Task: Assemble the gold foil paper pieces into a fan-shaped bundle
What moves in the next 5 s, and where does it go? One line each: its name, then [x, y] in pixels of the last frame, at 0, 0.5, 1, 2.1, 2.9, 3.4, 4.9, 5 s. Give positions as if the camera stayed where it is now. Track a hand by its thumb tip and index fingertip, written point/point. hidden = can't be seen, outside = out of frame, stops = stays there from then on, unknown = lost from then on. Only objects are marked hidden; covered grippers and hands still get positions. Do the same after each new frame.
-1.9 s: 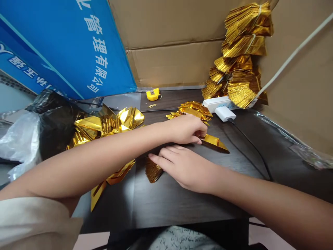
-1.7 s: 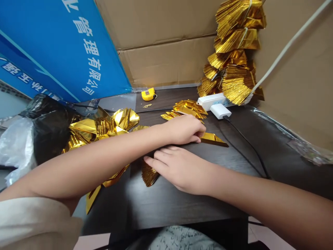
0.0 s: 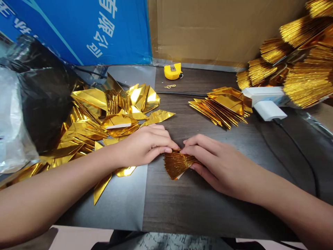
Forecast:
small bunch of folded gold foil pieces: [231, 99] [231, 99] [231, 99] [230, 94] [190, 117] [160, 134] [160, 141] [161, 142]
left hand: [172, 149]/[178, 152] [172, 150]/[173, 154] [173, 150]/[168, 154] [231, 99]/[227, 94] [183, 119]/[180, 117] [151, 132]/[150, 133] [150, 139]/[151, 143] [150, 138]/[150, 144]
right hand: [192, 161]/[181, 158] [189, 161]/[171, 148] [190, 160]/[172, 146] [191, 161]/[173, 145] [192, 162]/[174, 150] [192, 160]/[173, 152] [189, 161]/[171, 153] [190, 161]/[171, 153]

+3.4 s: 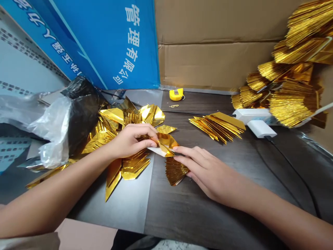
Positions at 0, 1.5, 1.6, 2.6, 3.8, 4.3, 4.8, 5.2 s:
left hand: [156, 143]/[156, 143] [155, 148]/[156, 152] [155, 147]/[155, 152] [152, 148]/[155, 152] [151, 141]/[151, 143] [152, 144]/[153, 145] [155, 145]/[157, 147] [157, 147]/[157, 148]

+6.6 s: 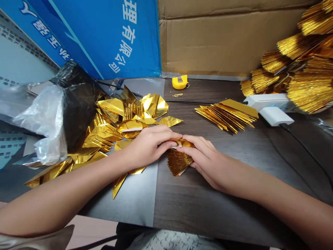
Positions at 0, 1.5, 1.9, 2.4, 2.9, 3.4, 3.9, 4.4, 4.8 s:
left hand: [176, 143]/[183, 139] [175, 145]/[175, 146] [172, 143]/[176, 145] [171, 143]/[173, 146] [169, 145]/[173, 148] [167, 148]/[173, 149] [168, 147]/[174, 147] [168, 150]/[173, 148] [166, 150]/[171, 148]
right hand: [193, 161]/[173, 150] [189, 160]/[175, 135] [190, 160]/[174, 139] [189, 160]/[172, 140] [189, 160]/[172, 136] [190, 160]/[171, 136] [189, 161]/[170, 138] [190, 161]/[169, 142] [190, 161]/[170, 143]

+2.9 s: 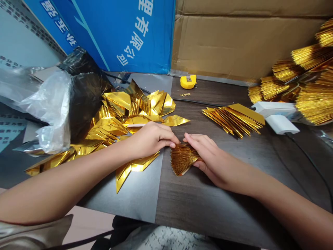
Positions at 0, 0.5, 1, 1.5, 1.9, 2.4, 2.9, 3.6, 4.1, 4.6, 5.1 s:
fan-shaped gold foil bundle: [183, 158] [183, 160] [182, 160] [182, 160] [182, 160] [182, 160] [181, 159] [185, 161] [189, 163] stops
left hand: [175, 144]/[179, 147] [174, 146]/[179, 148] [174, 145]/[180, 146] [173, 148]/[179, 146] [172, 148]/[177, 147] [170, 144]/[176, 147] [172, 146]/[177, 145] [224, 111]/[227, 105] [252, 109]/[235, 104] [250, 106]/[255, 103] [252, 118]/[255, 119]
right hand: [195, 160]/[181, 135] [195, 160]/[181, 135] [195, 161]/[179, 137] [195, 161]/[177, 141] [196, 161]/[177, 141] [196, 161]/[178, 140] [194, 161]/[176, 142] [197, 161]/[182, 147] [201, 164]/[185, 149] stops

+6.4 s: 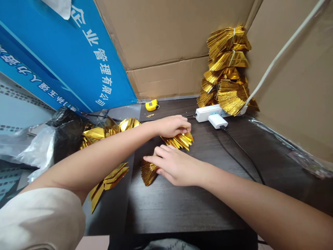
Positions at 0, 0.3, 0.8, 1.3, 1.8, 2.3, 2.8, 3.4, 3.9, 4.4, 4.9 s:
small bunch of folded gold foil pieces: hidden hidden hidden [185, 124] [185, 131] [187, 132] [190, 120] [186, 130] [184, 134] [186, 132] [186, 132]
left hand: [186, 131]/[187, 135] [186, 134]/[185, 135] [185, 132]/[190, 124] [186, 121]/[185, 119] [189, 132]/[187, 129] [188, 130]/[189, 125] [191, 118]/[188, 118] [188, 130]/[185, 130] [185, 133]/[182, 133] [186, 133]/[184, 132] [185, 131]/[186, 126]

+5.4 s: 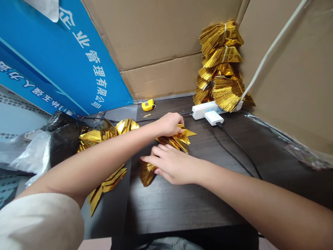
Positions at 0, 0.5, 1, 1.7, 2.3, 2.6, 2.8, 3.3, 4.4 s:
small bunch of folded gold foil pieces: [183, 133] [184, 134] [158, 117] [143, 153] [143, 154] [142, 155] [142, 156] hidden hidden
left hand: [181, 132]/[181, 128] [183, 130]/[184, 128] [155, 116]/[157, 114] [142, 153]/[147, 151] [140, 160]/[149, 146] [138, 159]/[144, 154] [140, 159]/[143, 157] [138, 159]/[142, 160] [140, 164]/[144, 163]
right hand: [153, 171]/[141, 160] [154, 171]/[142, 160] [155, 170]/[143, 160] [152, 172]/[139, 166] [153, 169]/[141, 162] [154, 167]/[143, 160] [153, 168]/[141, 161] [152, 170]/[137, 156] [150, 174]/[138, 154]

